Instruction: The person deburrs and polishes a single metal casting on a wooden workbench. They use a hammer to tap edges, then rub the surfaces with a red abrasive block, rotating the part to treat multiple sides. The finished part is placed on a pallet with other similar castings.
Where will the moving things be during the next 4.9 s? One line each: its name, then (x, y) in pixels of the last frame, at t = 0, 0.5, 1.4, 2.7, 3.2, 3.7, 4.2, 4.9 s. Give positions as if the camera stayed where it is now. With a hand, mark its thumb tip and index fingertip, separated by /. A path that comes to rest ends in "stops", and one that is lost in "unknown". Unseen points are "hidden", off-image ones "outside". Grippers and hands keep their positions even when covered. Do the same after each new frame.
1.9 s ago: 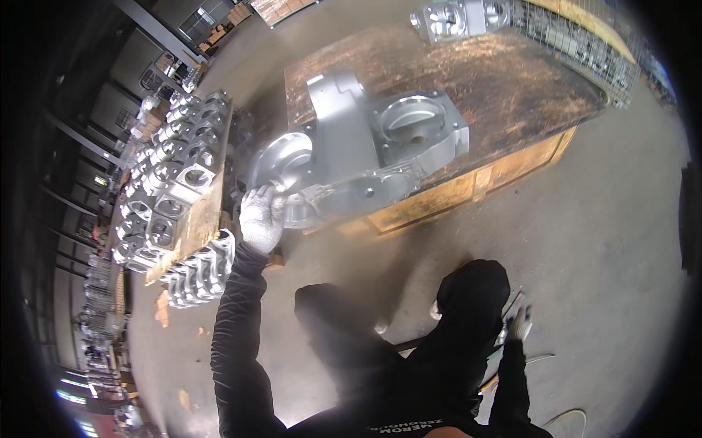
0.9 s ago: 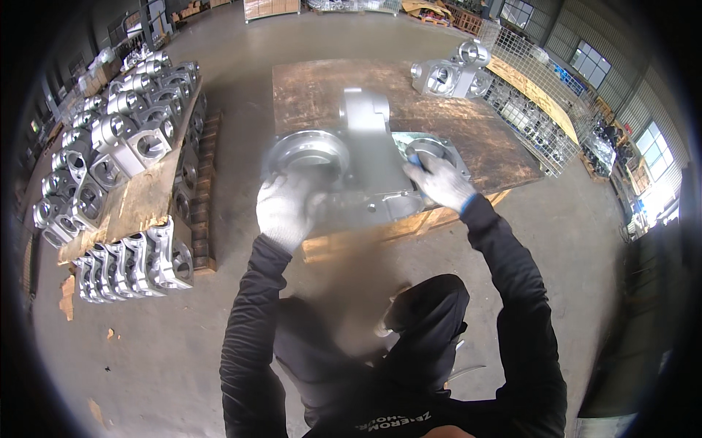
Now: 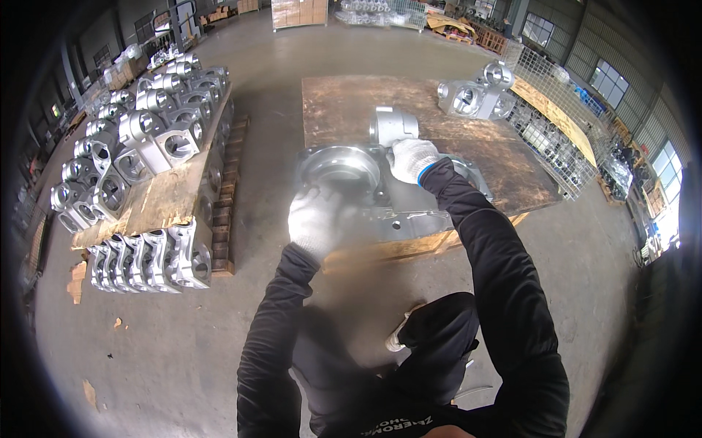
blue-handled deburring tool: (392, 154) (389, 153) (406, 212) (476, 176) (494, 207) (482, 213) (485, 203) (475, 214)
left hand: (349, 206)/(340, 200) (349, 213)/(336, 201) (348, 211)/(335, 196) (333, 213)/(318, 204) (332, 212)/(319, 202) (335, 210)/(318, 201) (351, 221)/(331, 217) (355, 229)/(339, 217)
right hand: (389, 154)/(397, 149) (386, 155)/(393, 151) (397, 223)/(410, 216) (477, 180)/(473, 166) (491, 214)/(494, 198) (475, 213)/(485, 209) (482, 201)/(485, 203) (473, 211)/(480, 208)

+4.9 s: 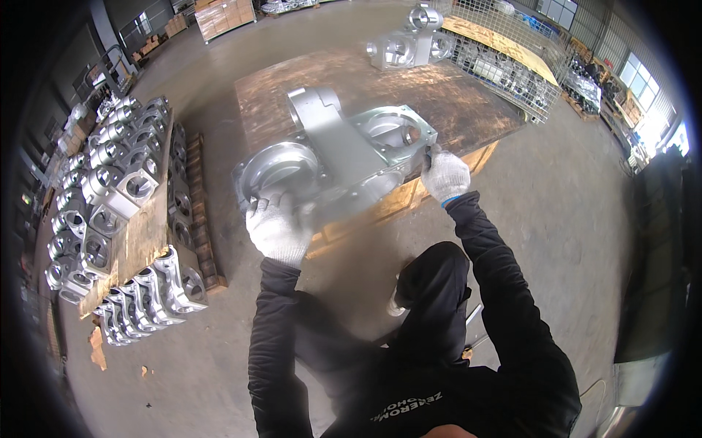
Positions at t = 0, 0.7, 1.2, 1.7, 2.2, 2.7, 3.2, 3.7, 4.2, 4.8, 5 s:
blue-handled deburring tool: (428, 159) (398, 182) (397, 181) (376, 189) (359, 196) (325, 234) (325, 238) (302, 245) (345, 235) (333, 233) (303, 162)
left hand: (308, 206)/(290, 199) (309, 199)/(293, 199) (308, 200)/(292, 198) (310, 201)/(295, 199) (309, 198)/(293, 198) (280, 189)/(274, 178) (287, 191)/(282, 183) (295, 193)/(283, 182) (269, 186)/(266, 171) (287, 195)/(282, 182) (301, 191)/(286, 188)
right hand: (424, 157)/(431, 152) (388, 181)/(392, 171) (383, 181)/(400, 172) (375, 189)/(386, 182) (342, 191)/(345, 190) (321, 240)/(325, 231) (317, 240)/(324, 238) (292, 252)/(297, 248) (326, 215)/(330, 216) (321, 228)/(322, 217) (296, 172)/(298, 151)

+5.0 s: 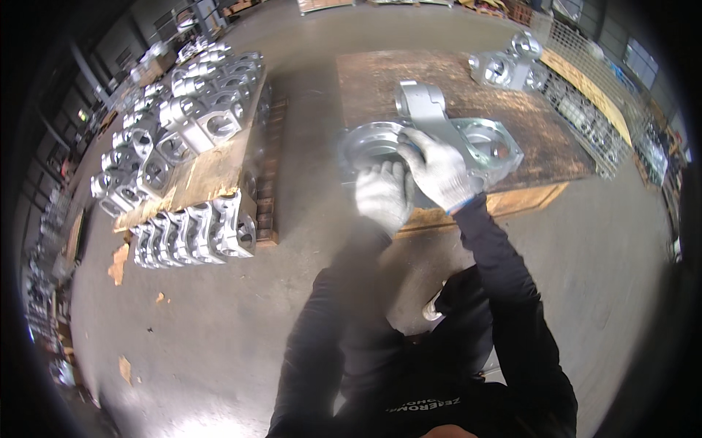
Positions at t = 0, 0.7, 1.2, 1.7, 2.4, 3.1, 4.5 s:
blue-handled deburring tool: (410, 145) hidden hidden hidden (518, 151) (449, 193) (396, 223)
left hand: (398, 171)/(384, 164) (419, 181)/(406, 171) (418, 182)/(408, 172) (417, 184)/(410, 163) (392, 166)/(383, 163) (342, 173)/(337, 167) (352, 166)/(344, 159)
right hand: (402, 151)/(407, 134) (348, 135)/(356, 126) (351, 140)/(355, 132) (360, 181)/(362, 166) (510, 150)/(514, 144) (442, 197)/(445, 183) (386, 220)/(390, 222)

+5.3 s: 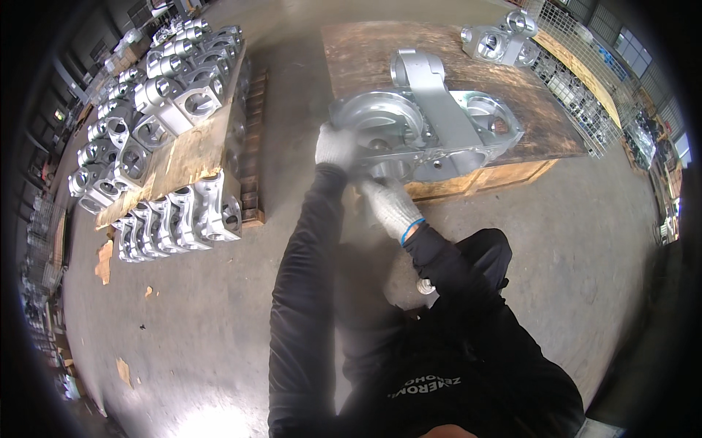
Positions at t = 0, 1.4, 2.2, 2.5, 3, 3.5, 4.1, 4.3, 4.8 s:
silver metal casting: (439, 124) (432, 124) (445, 115) (438, 129) (430, 130) (424, 133) (458, 127) stops
blue-handled deburring tool: (375, 184) (526, 101) (527, 134) (528, 178) (514, 148) (496, 179) (474, 183) (473, 183) (474, 153)
left hand: (352, 136)/(343, 125) (342, 137)/(337, 130) (350, 64)/(347, 76) (330, 78)/(332, 84) (311, 139)/(305, 136) (318, 146)/(316, 140) (479, 61)/(461, 47) (479, 64)/(465, 55) (481, 66)/(464, 55)
right hand: (360, 178)/(358, 191) (517, 97)/(510, 108) (521, 124)/(513, 130) (525, 166)/(520, 161) (507, 135)/(506, 134) (487, 172)/(497, 167) (470, 176)/(471, 182) (466, 175)/(466, 184) (464, 147)/(462, 155)

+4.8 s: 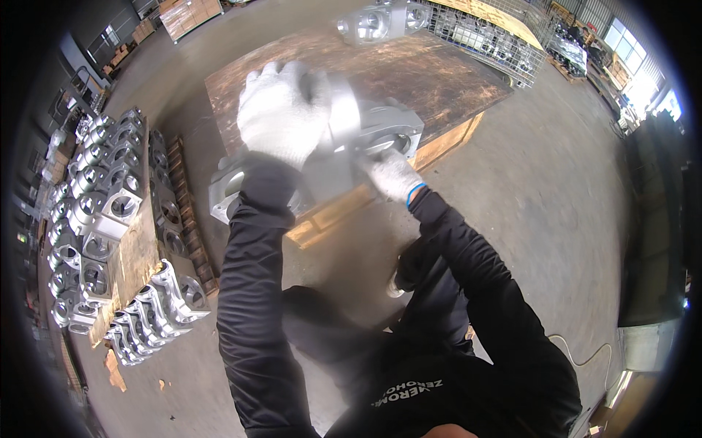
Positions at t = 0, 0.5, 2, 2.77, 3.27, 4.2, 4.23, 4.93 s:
silver metal casting: (326, 159) (334, 149) (301, 151) (305, 149) (303, 148) (289, 133) (287, 129) (291, 149)
blue-handled deburring tool: (373, 158) (418, 163) (395, 173) (393, 183) (392, 212) hidden hidden (311, 141)
left hand: (320, 76)/(301, 72) (316, 79)/(302, 76) (226, 74)/(225, 71) (229, 74)/(229, 73) (236, 71)/(234, 71) (246, 68)/(242, 67) (246, 69)/(242, 66) (239, 74)/(239, 74)
right hand: (358, 159)/(363, 164) (407, 160)/(406, 161) (395, 187)/(397, 173) (383, 192)/(381, 178) (383, 217)/(383, 209) (279, 167)/(281, 160) (274, 162)/(277, 160) (306, 143)/(311, 127)

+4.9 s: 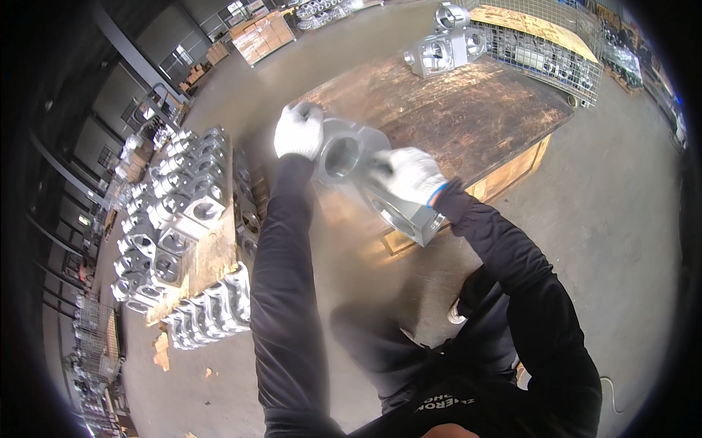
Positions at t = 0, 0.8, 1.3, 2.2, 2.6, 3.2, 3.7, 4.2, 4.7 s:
silver metal casting: (364, 175) (374, 191) (375, 179) (377, 175) stops
blue-handled deburring tool: (382, 169) (445, 249) (419, 258) (409, 268) (419, 229) (441, 245) (429, 213) (425, 223) (417, 214)
left hand: (316, 109)/(317, 108) (320, 120)/(314, 114) (324, 121)/(293, 102) (340, 199)/(331, 211) (339, 201)/(333, 208) (339, 200)/(333, 207) (325, 189)/(325, 189) (324, 190)/(324, 193) (326, 188)/(322, 187)
right hand: (377, 171)/(382, 156) (446, 223)/(436, 225) (411, 263)/(411, 248) (405, 270)/(407, 263) (413, 239)/(412, 229) (431, 249)/(433, 237) (430, 214)/(434, 212) (422, 224)/(425, 220) (409, 217)/(417, 220)

